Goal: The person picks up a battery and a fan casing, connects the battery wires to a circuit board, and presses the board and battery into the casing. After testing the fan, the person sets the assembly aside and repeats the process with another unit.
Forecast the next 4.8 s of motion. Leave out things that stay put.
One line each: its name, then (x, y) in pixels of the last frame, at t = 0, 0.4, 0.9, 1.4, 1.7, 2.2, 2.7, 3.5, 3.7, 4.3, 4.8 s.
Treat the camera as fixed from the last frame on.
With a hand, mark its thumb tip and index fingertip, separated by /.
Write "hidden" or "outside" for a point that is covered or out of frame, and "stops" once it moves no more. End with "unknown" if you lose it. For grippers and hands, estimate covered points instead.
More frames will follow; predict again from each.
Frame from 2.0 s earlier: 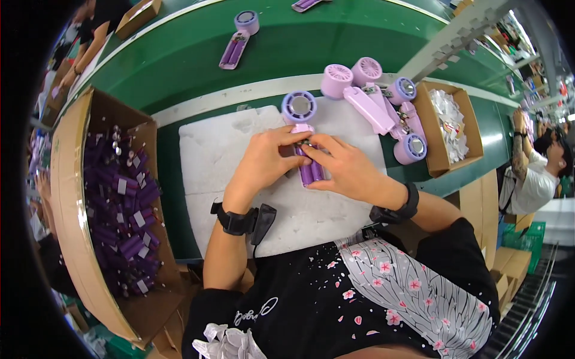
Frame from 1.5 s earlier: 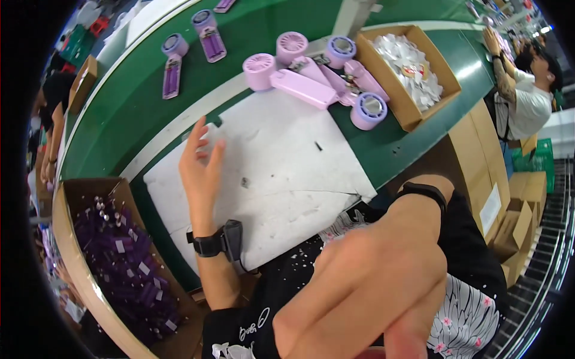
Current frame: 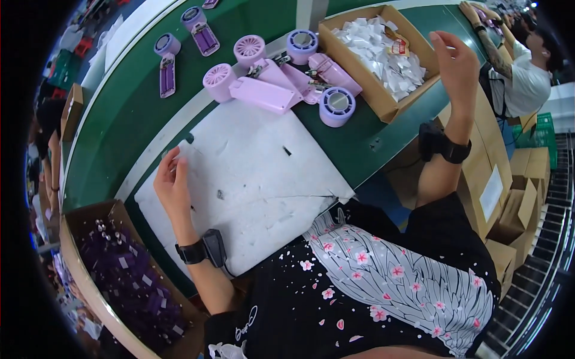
pink fan casing with lilac head: (259, 61) (259, 61) (259, 61) (259, 61) (259, 61) (259, 61) (259, 61) (259, 61) (259, 61) (259, 61) (256, 142)
left hand: (181, 159)/(176, 149) (178, 162)/(174, 152) (193, 154)/(189, 145) (237, 183)/(271, 181) (255, 246)/(267, 240) (200, 225)/(199, 220) (189, 184)/(190, 178) (253, 190)/(256, 185) (254, 199)/(256, 193) (270, 271)/(271, 260) (163, 237)/(156, 232)
right hand: (427, 33)/(430, 34) (390, 27)/(394, 20) (397, 29)/(404, 25) (300, 210)/(284, 204) (286, 228)/(272, 224) (269, 174)/(268, 170) (282, 204)/(282, 202) (272, 214)/(269, 213) (270, 215)/(267, 215) (311, 74)/(290, 55) (288, 124)/(268, 118)

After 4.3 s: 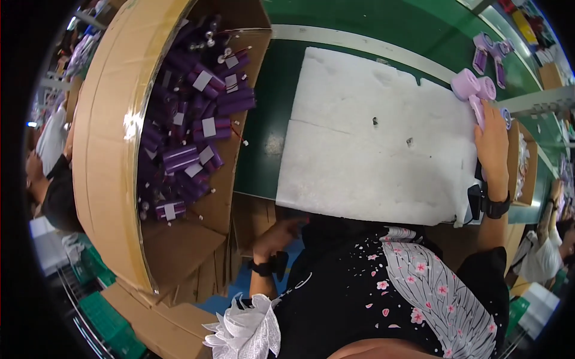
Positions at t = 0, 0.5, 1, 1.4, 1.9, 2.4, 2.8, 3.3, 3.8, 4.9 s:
pink fan casing with lilac head: (486, 90) (431, 122) (402, 129) (432, 137) stops
purple battery pack: hidden (228, 73) (221, 68) (433, 155) (412, 156) (409, 180) (438, 175) (436, 174) (431, 184) (427, 173)
small green circuit board: hidden (426, 140) (397, 137) (397, 137) (392, 135) (394, 152) (394, 140) (400, 147) (397, 150) (399, 138)
left hand: (282, 221)/(292, 212) (240, 89)/(233, 78) (210, 68)/(214, 65) (395, 150)/(403, 131) (388, 145)/(395, 131) (383, 160)/(399, 150) (374, 151)/(393, 151) (400, 160)/(405, 150) (403, 159)/(400, 157) (387, 158)/(395, 135)
right hand: (481, 124)/(484, 100) (454, 136)/(446, 117) (407, 142)/(411, 126) (417, 153)/(429, 144) (409, 148)/(419, 142) (405, 168)/(411, 161) (413, 163)/(428, 152) (413, 162)/(425, 152) (412, 171)/(418, 163) (405, 165)/(411, 158)

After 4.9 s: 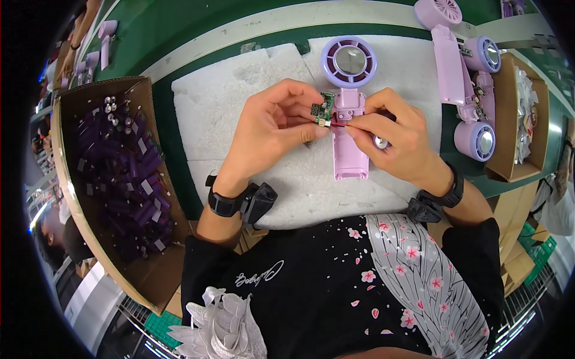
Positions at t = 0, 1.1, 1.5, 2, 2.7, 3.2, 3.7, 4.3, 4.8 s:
pink fan casing with lilac head: (349, 105) (349, 105) (349, 105) (349, 105) (350, 110) (349, 112) (349, 110) (328, 100) (323, 100)
purple battery pack: (383, 133) (380, 133) (381, 129) (380, 121) (389, 129) (385, 133) (387, 125) (382, 125) (368, 116)
small green circuit board: (323, 109) (345, 116) (347, 114) (347, 111) (351, 116) (347, 119) (352, 114) (331, 103) (327, 105)
left hand: (321, 135)/(319, 105) (327, 129)/(336, 110) (327, 126)/(336, 109) (333, 128)/(340, 104) (338, 134)/(347, 103) (339, 134)/(345, 104) (336, 119)/(351, 104) (316, 114)/(338, 97) (313, 114)/(332, 92)
right hand: (352, 131)/(353, 123) (348, 127)/(346, 102) (350, 125)/(348, 101) (350, 119)/(355, 98) (363, 121)/(363, 108) (362, 120)/(360, 109) (360, 116)/(365, 105) (378, 128)/(373, 101) (382, 127)/(384, 117)

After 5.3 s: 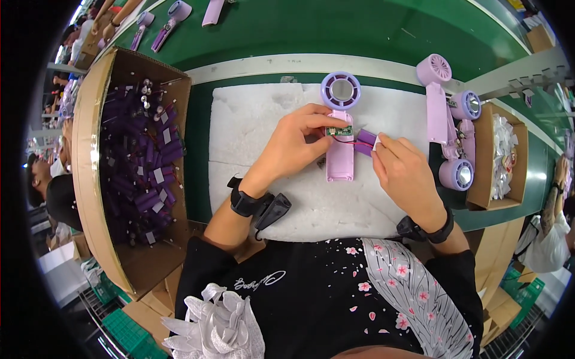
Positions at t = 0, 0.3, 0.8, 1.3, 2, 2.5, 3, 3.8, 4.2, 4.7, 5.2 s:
pink fan casing with lilac head: (340, 124) (342, 123) (341, 125) (342, 123) (343, 115) (341, 123) (340, 124) (340, 126) (339, 124) (342, 125) (440, 21)
purple battery pack: (367, 143) (370, 144) (366, 147) (367, 144) (366, 136) (365, 167) (358, 166) (342, 158) (336, 155) (338, 157) (438, 33)
small green circuit board: (339, 131) (342, 131) (340, 133) (339, 129) (341, 119) (342, 128) (348, 128) (347, 129) (343, 128) (344, 129) (440, 18)
left hand: (326, 140)/(344, 126) (327, 137)/(343, 123) (330, 137)/(346, 122) (329, 131)/(346, 115) (330, 125)/(347, 107) (340, 131)/(350, 115) (342, 133)/(354, 117) (340, 132)/(356, 118) (338, 147)/(353, 118) (341, 152)/(352, 118) (326, 121)/(319, 73)
right hand: (376, 156)/(379, 149) (375, 154)/(380, 147) (379, 152)/(381, 145) (385, 141)/(390, 138) (366, 139)/(364, 109) (380, 191)/(357, 127) (373, 192)/(361, 135) (354, 177)/(357, 157) (345, 173)/(354, 150) (349, 168)/(348, 133) (364, 109)/(371, 79)

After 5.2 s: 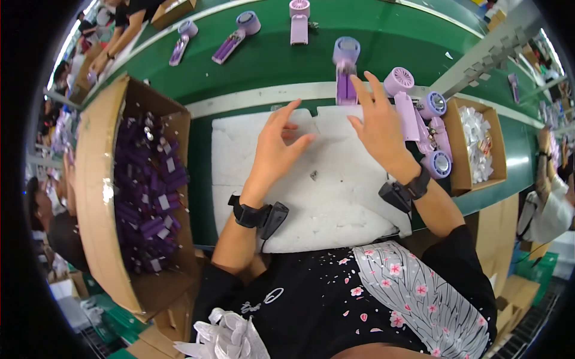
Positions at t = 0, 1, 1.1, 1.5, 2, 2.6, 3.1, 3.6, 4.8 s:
pink fan casing with lilac head: (299, 21) (323, 99) (327, 110) (332, 135) stops
purple battery pack: hidden hidden hidden hidden (181, 175) (175, 179) (377, 148) (355, 150) (355, 156)
small green circuit board: (314, 24) (303, 99) (307, 114) (307, 136) (307, 136) (307, 136) (307, 136) (326, 153) (328, 152)
left hand: (313, 143)/(303, 101) (309, 117)/(315, 108) (315, 137)/(321, 125) (212, 164)/(211, 146) (185, 180)/(180, 162) (180, 186)/(175, 169) (311, 151)/(317, 119) (326, 161)/(328, 137) (320, 161)/(332, 145)
right hand: (346, 129)/(349, 101) (348, 135)/(351, 115) (351, 133)/(354, 112) (353, 137)/(354, 119) (353, 140)/(352, 131) (354, 135)/(353, 127) (366, 142)/(346, 135) (341, 156)/(343, 136) (345, 157)/(345, 144)

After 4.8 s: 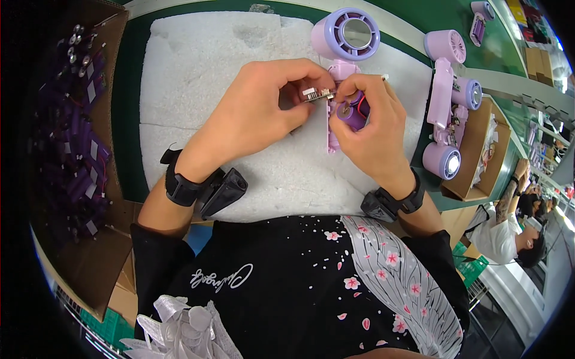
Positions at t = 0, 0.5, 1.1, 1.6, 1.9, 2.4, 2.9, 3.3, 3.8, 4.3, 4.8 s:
purple battery pack: (353, 111) (358, 114) (355, 126) (370, 146) (355, 158) (354, 124) (361, 121) (360, 121) (363, 117) stops
small green circuit board: (317, 94) (320, 96) (318, 93) (310, 88) (314, 91) (303, 87) (305, 94) (311, 86) (313, 84) (328, 88) (337, 90)
left hand: (301, 105)/(325, 87) (309, 111)/(321, 92) (298, 111)/(314, 108) (302, 110)/(315, 99) (318, 110)/(321, 105) (312, 102)/(312, 100) (311, 108)/(318, 96) (306, 109)/(321, 77) (309, 110)/(317, 81) (305, 105)/(328, 77) (306, 100)/(327, 80)
right hand: (337, 106)/(345, 92) (337, 104)/(349, 95) (335, 117)/(340, 106) (342, 143)/(342, 118) (323, 142)/(319, 126) (325, 121)/(333, 103) (329, 113)/(326, 98) (330, 111)/(327, 100) (330, 109)/(330, 98) (332, 102)/(341, 80) (333, 104)/(345, 76)

